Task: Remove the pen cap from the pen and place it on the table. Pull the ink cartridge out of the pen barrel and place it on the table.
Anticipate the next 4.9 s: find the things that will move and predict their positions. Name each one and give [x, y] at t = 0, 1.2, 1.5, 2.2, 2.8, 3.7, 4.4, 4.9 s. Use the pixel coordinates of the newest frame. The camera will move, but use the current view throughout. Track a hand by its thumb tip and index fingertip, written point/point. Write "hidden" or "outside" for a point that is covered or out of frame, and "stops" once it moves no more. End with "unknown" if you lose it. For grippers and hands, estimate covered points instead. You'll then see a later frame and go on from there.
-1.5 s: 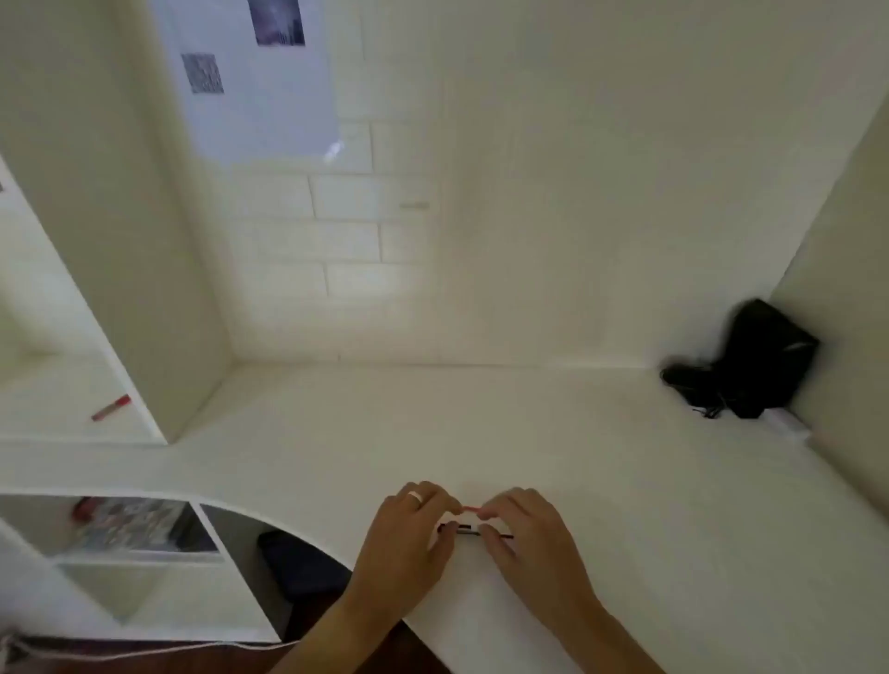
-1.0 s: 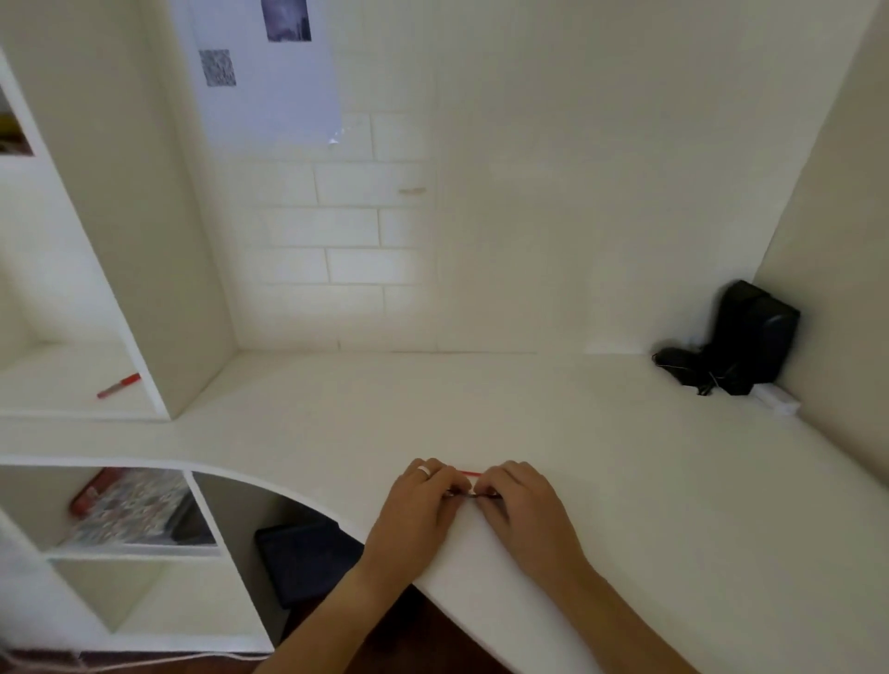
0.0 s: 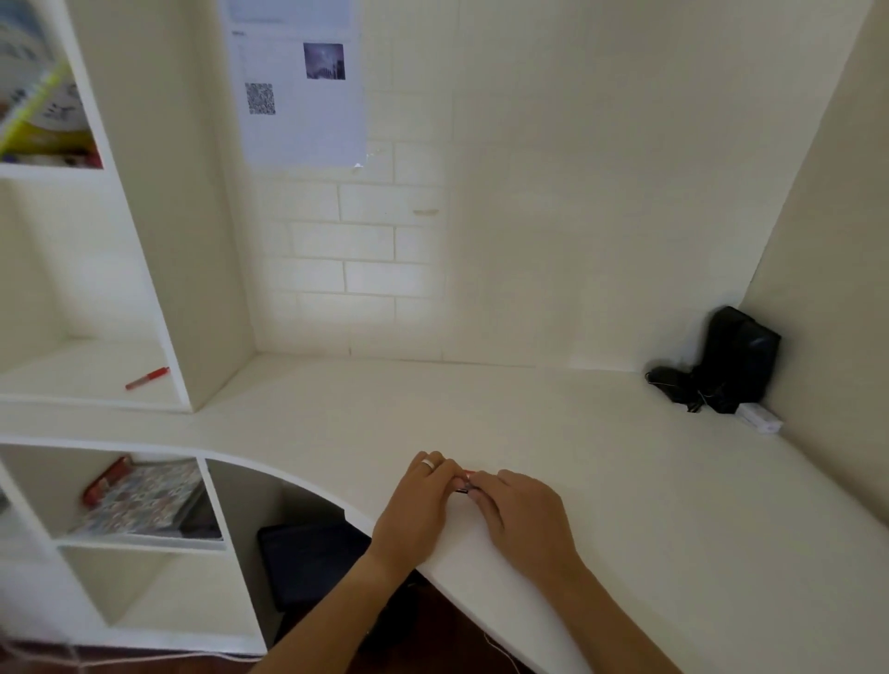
clear pen barrel with black end: [465, 489] [479, 476] [476, 479] [475, 481] [484, 484] [475, 482] [476, 483] [483, 487]
left hand: [453, 477]/[467, 483] [452, 468]/[463, 452] [457, 474]/[462, 476] stops
right hand: [476, 487]/[471, 479] [493, 480]/[488, 483] [493, 477]/[492, 491] [487, 481]/[485, 483] [482, 489]/[481, 477] [484, 483]/[484, 485] [482, 484]/[484, 482] [480, 493]/[485, 482]

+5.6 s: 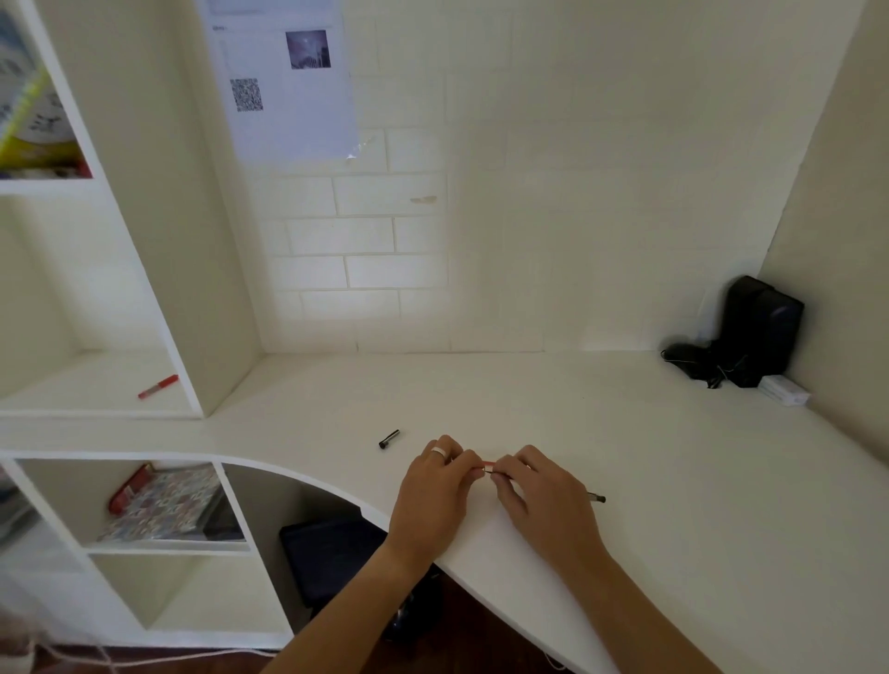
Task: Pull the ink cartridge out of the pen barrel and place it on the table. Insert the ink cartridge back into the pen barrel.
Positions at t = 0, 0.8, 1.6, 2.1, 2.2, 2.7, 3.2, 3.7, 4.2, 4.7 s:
clear pen barrel with black end: [547, 485] [556, 492] [548, 484] [575, 481] [587, 486] [580, 482] [578, 482] [564, 477] [553, 480] [549, 479]
black ink cartridge with yellow end: hidden hidden [499, 475] [476, 440] [466, 423] [494, 446] stops
red ink cartridge: [489, 463] [489, 463] [489, 463] [489, 463] [489, 463] [489, 463] [470, 463] [457, 466] [466, 473] [492, 473]
left hand: [476, 467]/[479, 466] [404, 410]/[418, 415] [488, 478]/[494, 473] [434, 424]/[441, 429] [421, 418]/[431, 422] [454, 439]/[459, 432] [420, 457]/[435, 460] [407, 467]/[424, 467] [417, 466]/[431, 468] [476, 471]/[480, 461]
right hand: [498, 473]/[504, 477] [506, 471]/[513, 479] [498, 473]/[493, 473] [528, 459]/[529, 466] [540, 463]/[541, 471] [528, 466]/[529, 470] [529, 473]/[525, 476] [516, 463]/[511, 468] [502, 474]/[498, 481] [496, 473]/[500, 480]

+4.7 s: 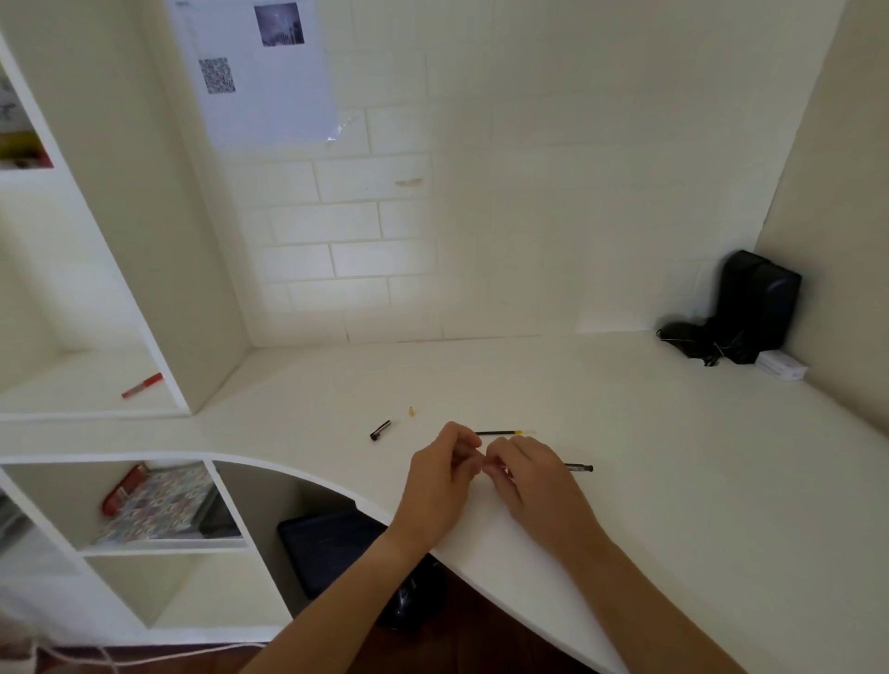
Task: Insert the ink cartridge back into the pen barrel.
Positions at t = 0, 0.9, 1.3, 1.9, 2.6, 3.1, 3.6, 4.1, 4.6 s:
red ink cartridge: [485, 460] [497, 456] [503, 455] [500, 459] [499, 460] [498, 461] hidden hidden hidden
small gold pen tip: [411, 410] [457, 438] [480, 452] [486, 455] stops
left hand: [470, 459]/[474, 448] [423, 405]/[435, 407] [472, 452]/[475, 450] [478, 455]/[483, 453] stops

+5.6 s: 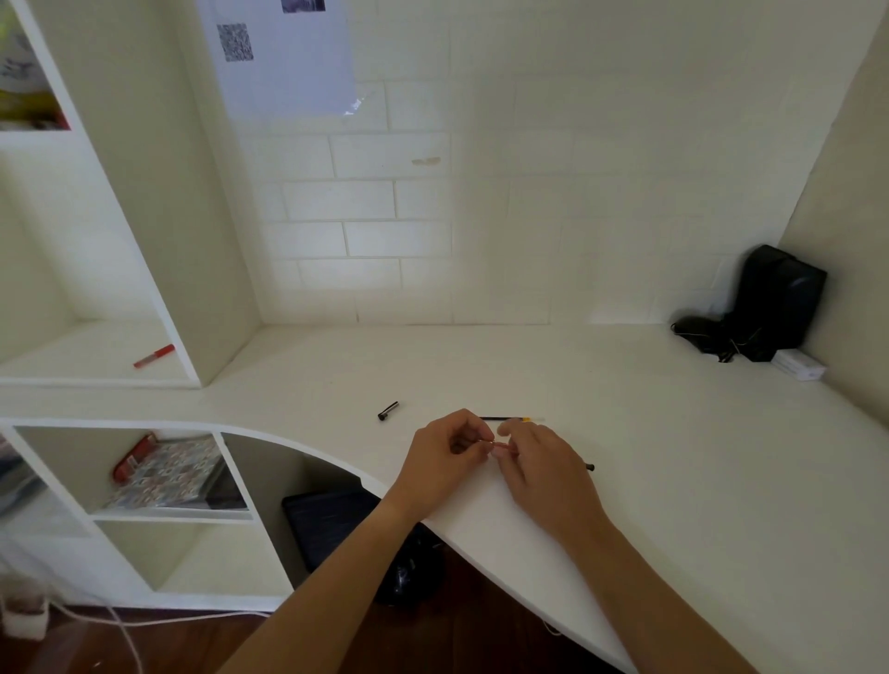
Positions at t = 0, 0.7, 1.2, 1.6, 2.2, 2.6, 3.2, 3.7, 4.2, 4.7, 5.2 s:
black and clear pen cap: [388, 410] [388, 410] [388, 410] [420, 418] [471, 432] [469, 430] [477, 432] [477, 442] [477, 446] [466, 441] [469, 450]
clear pen barrel with black end: [546, 456] [546, 454] [546, 455] [549, 453] [550, 452] [551, 452] [537, 436] [531, 447] [535, 453] [508, 447] [506, 446]
left hand: [486, 443]/[490, 441] [484, 444]/[488, 445] [482, 447]/[489, 448] [393, 397]/[392, 380] [458, 436]/[477, 428] [454, 438]/[474, 428] [466, 438]/[486, 429] [470, 446]/[485, 438] [467, 452]/[486, 444] [469, 441]/[472, 440] [469, 448]/[473, 444]

